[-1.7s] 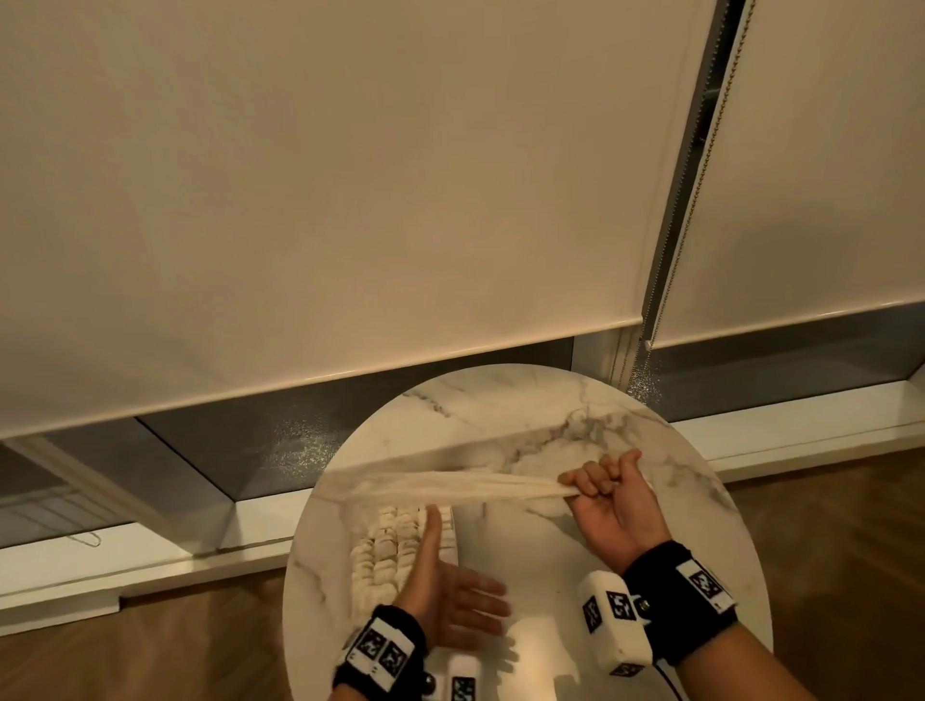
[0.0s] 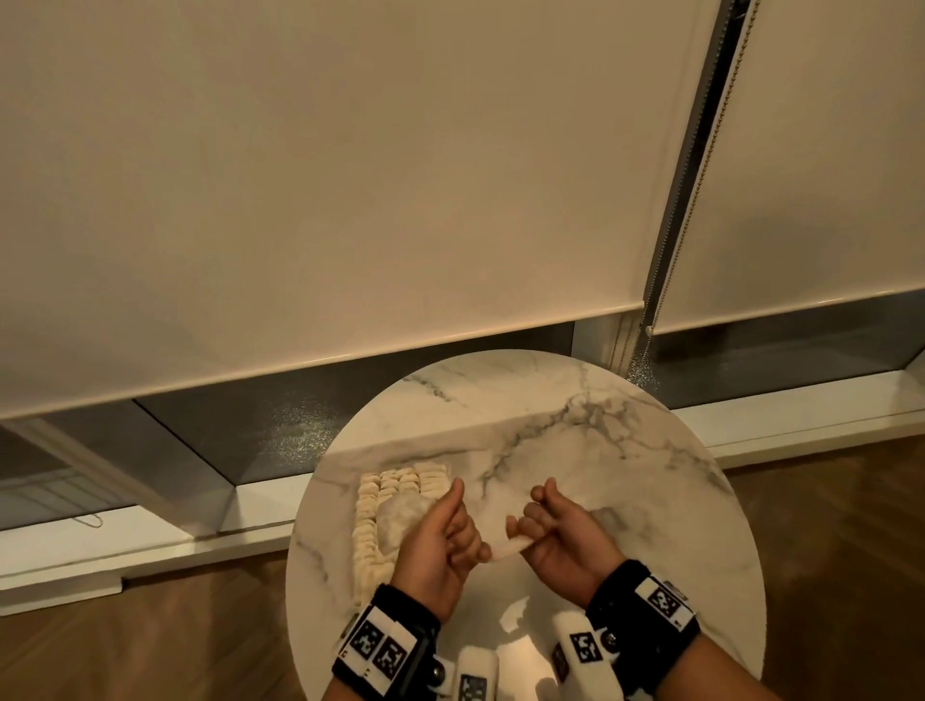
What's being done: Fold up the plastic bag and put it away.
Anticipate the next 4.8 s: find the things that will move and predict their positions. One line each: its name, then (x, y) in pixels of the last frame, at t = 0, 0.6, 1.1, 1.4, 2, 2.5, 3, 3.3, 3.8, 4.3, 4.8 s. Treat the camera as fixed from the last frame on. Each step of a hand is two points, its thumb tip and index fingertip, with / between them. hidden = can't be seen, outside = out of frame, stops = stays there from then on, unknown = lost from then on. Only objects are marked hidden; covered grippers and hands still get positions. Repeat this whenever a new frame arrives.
clear plastic bag: (462, 538) (494, 499) (450, 504) (517, 563) (548, 519) (577, 525) (609, 569) (642, 522) (750, 546) (818, 624) (741, 638)
left hand: (460, 483)/(446, 533) (491, 460)/(524, 493) (439, 450)/(456, 475) (439, 472)/(448, 479) (545, 491)/(567, 486) (595, 561)/(539, 452) (609, 546)/(610, 527) (666, 544)/(666, 526) (767, 561)/(756, 557) (745, 584)/(719, 500) (702, 591)/(705, 498)
right hand: (549, 477)/(538, 496) (470, 565)/(470, 566) (498, 528)/(517, 558) (534, 538)/(565, 554) (548, 466)/(533, 452) (561, 493)/(540, 505) (593, 518)/(557, 521) (658, 502)/(616, 510) (768, 511)/(729, 520) (810, 611)/(798, 623) (732, 645)/(733, 673)

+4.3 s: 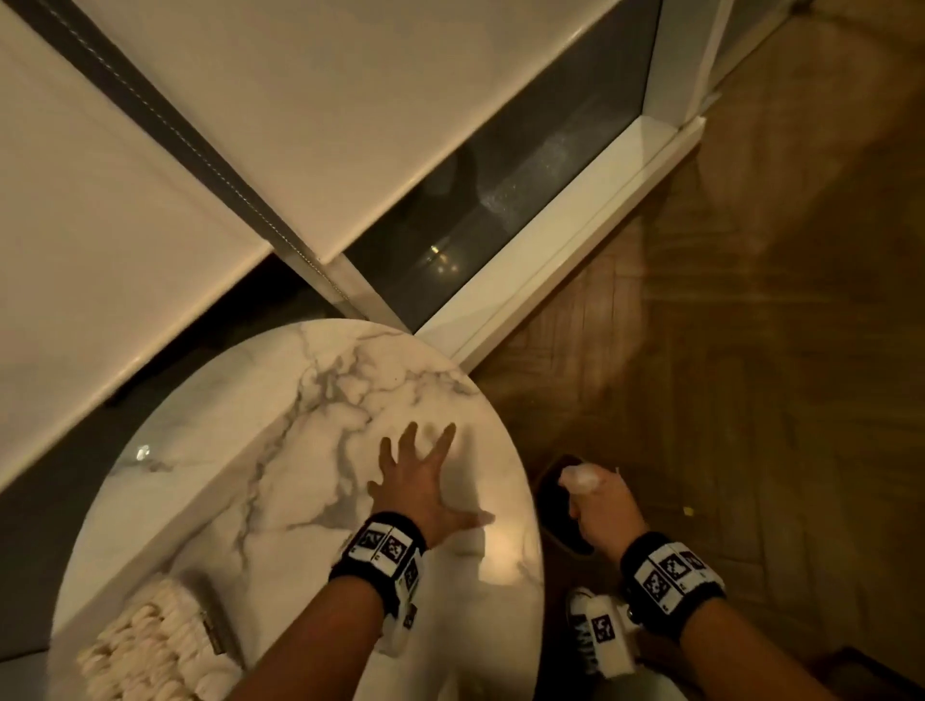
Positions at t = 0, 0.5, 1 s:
clear plastic bag: (581, 480) (566, 489) (557, 494)
right hand: (568, 477)/(562, 496) (568, 491)/(580, 508) (569, 513)/(584, 503)

